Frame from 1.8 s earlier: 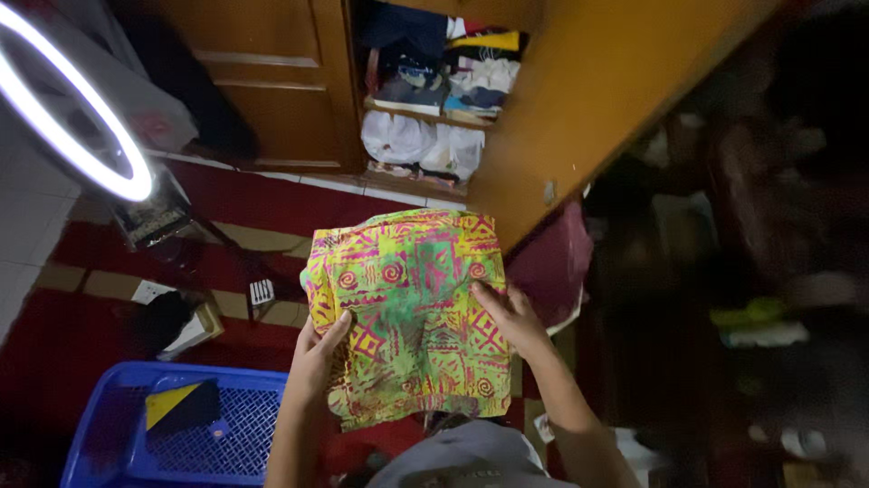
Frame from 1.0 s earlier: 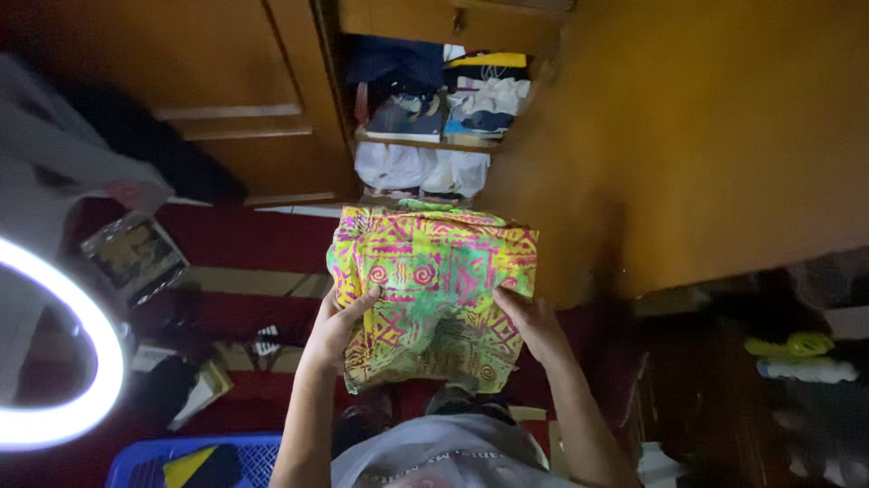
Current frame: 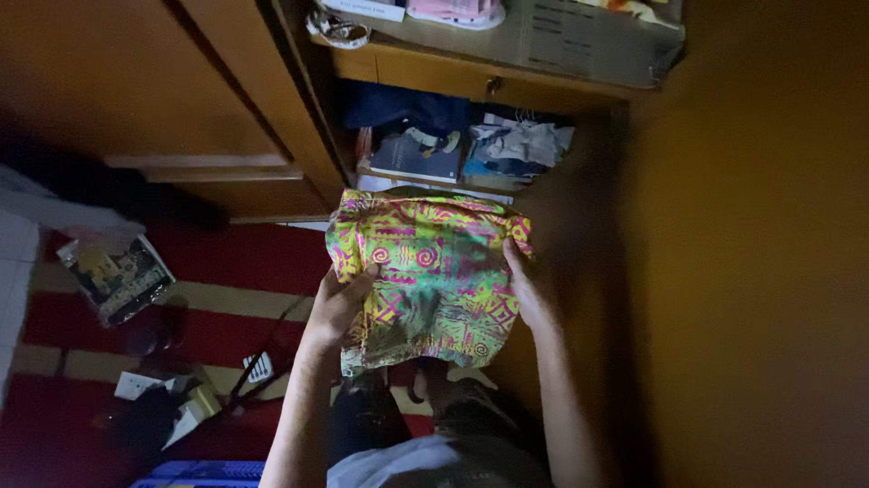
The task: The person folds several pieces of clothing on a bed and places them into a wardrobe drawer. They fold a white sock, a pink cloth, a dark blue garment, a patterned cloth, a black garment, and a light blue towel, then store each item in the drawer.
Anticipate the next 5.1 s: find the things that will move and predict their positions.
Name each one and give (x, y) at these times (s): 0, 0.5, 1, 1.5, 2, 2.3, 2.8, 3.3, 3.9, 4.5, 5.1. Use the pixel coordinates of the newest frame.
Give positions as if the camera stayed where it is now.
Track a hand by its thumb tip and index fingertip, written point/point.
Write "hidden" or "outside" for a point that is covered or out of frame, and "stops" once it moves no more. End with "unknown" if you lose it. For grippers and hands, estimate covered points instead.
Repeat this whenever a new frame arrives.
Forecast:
yellow-green patterned cloth: (426, 278) (410, 213) (410, 153) (423, 135) (430, 134) (429, 134) (420, 122) (426, 128) (404, 106) stops
left hand: (369, 273)/(371, 256) (346, 199)/(362, 191) (346, 134)/(364, 130) (357, 80)/(358, 72) (371, 62)/(369, 57) (377, 60)/(375, 54) (375, 48)/(373, 41) (378, 116)/(370, 105) (391, 149)/(368, 117) (346, 122)/(298, 74) (278, 119)/(215, 66)
right hand: (509, 241)/(508, 237) (488, 194)/(495, 190) (474, 127)/(471, 132) (487, 80)/(484, 81) (487, 73)/(490, 74) (487, 73)/(492, 74) (490, 75)/(499, 76) (482, 81)/(495, 80) (485, 179)/(505, 167) (542, 152)/(578, 134) (463, 140)/(493, 107)

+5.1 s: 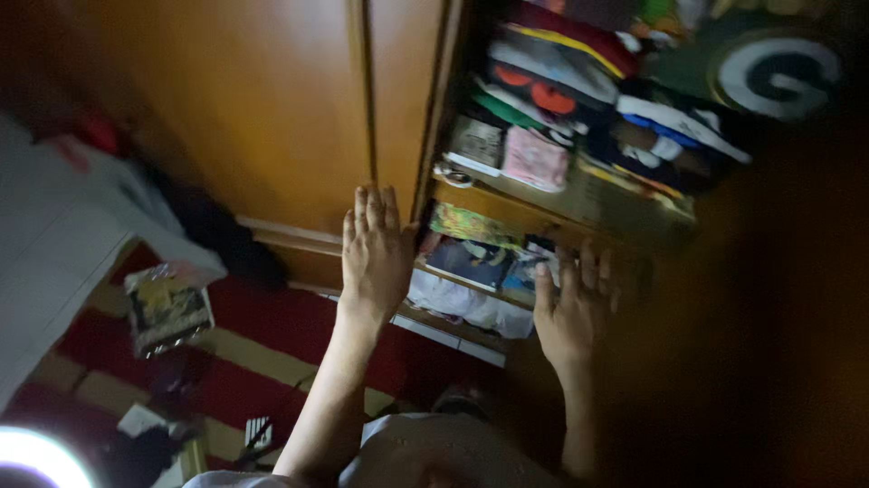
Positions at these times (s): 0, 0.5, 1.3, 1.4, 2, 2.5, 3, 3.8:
left hand: (412, 226)/(383, 186) (325, 317)/(267, 283) outside outside outside unknown
right hand: (542, 267)/(564, 247) (405, 240)/(404, 207) outside outside outside unknown

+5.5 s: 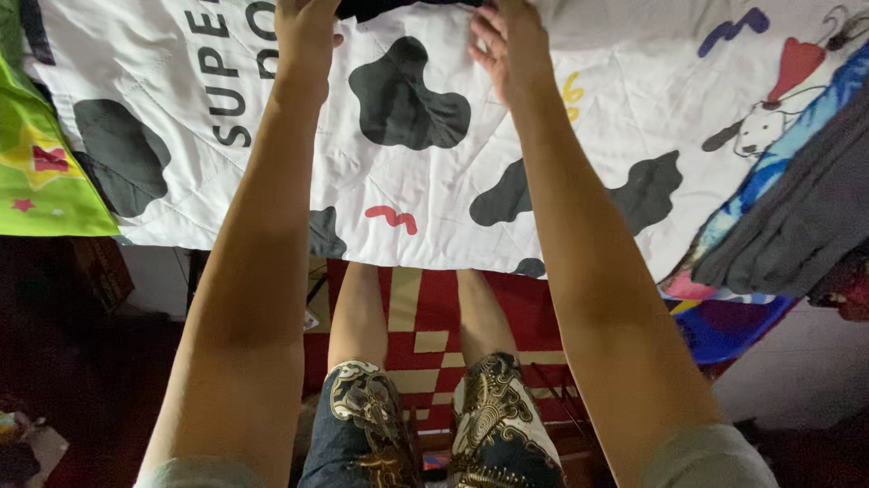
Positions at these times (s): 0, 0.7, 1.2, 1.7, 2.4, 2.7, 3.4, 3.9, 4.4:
black garment: (401, 7) (405, 14) (416, 132) (420, 106) (419, 87) (396, 121) (392, 148) (507, 348) outside
left hand: outside outside (356, 185)/(350, 177) (333, 138)/(329, 120) (356, 86)/(343, 90) (316, 145)/(300, 142) (368, 180)/(375, 172) (448, 446)/(454, 361) outside
right hand: (514, 1)/outside outside (471, 194)/(478, 180) (519, 141)/(516, 134) (450, 138)/(440, 105) (406, 197)/(408, 167) (413, 155)/(424, 128) (582, 399)/(551, 340) outside

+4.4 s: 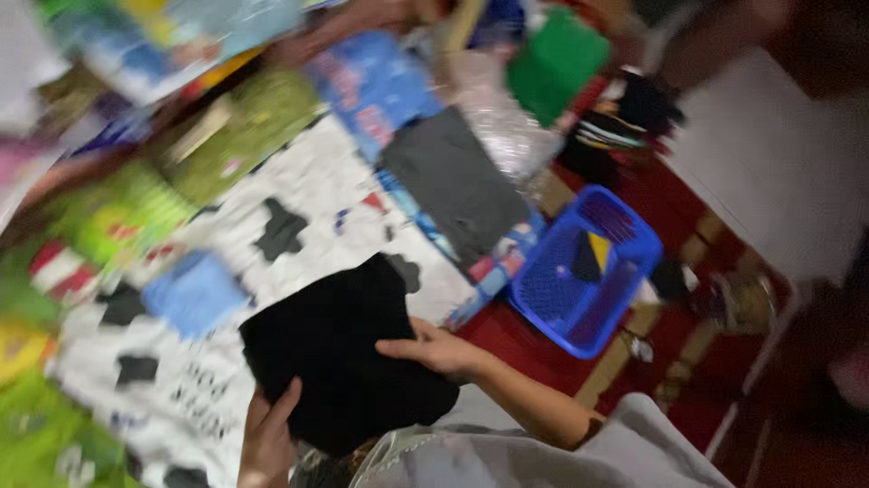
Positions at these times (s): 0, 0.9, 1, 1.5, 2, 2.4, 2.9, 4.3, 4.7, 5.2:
black garment: (346, 355) (608, 395) (648, 405) outside outside outside outside outside outside outside
left hand: (295, 382)/(284, 364) (504, 327)/(517, 304) (541, 333)/(555, 315) (687, 417)/(701, 416) outside outside outside outside outside outside
right hand: (383, 348)/(369, 335) (648, 467)/(605, 451) (688, 481)/(638, 466) outside outside outside outside outside outside outside

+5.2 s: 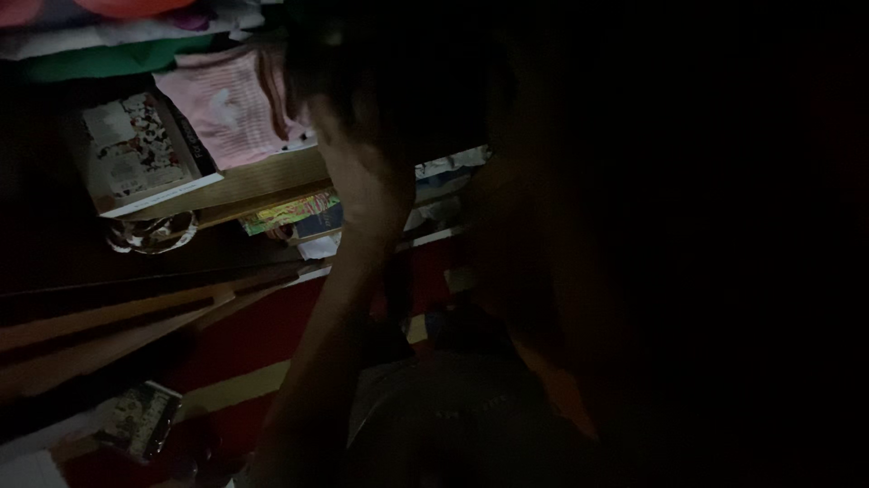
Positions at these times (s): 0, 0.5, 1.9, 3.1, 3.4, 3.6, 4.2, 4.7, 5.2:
black garment: (428, 95) (461, 83) hidden hidden hidden hidden hidden hidden hidden
left hand: (400, 115)/(370, 80) (457, 191)/(434, 119) outside outside outside outside outside outside outside
right hand: (489, 96)/(511, 70) (515, 174)/(540, 148) outside outside outside outside outside outside outside

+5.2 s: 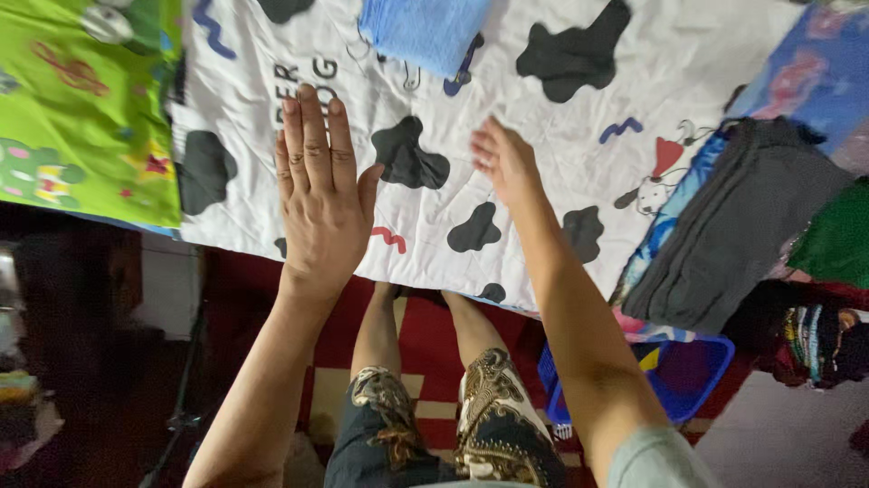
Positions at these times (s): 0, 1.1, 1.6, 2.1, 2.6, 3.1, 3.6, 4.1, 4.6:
light blue towel: (424, 27) (460, 158) (458, 166) (433, 175) (462, 225) (587, 394) (644, 477) outside outside
left hand: (379, 164)/(328, 104) (405, 166)/(375, 130) (434, 185)/(414, 172) (410, 194)/(390, 185) (438, 236)/(438, 221) (551, 417)/(550, 349) (634, 465)/(631, 411) outside outside
right hand: (489, 121)/(481, 123) (475, 194)/(481, 193) (474, 181)/(475, 178) (458, 187)/(492, 161) (485, 239)/(480, 224) (650, 446)/(616, 366) outside outside outside

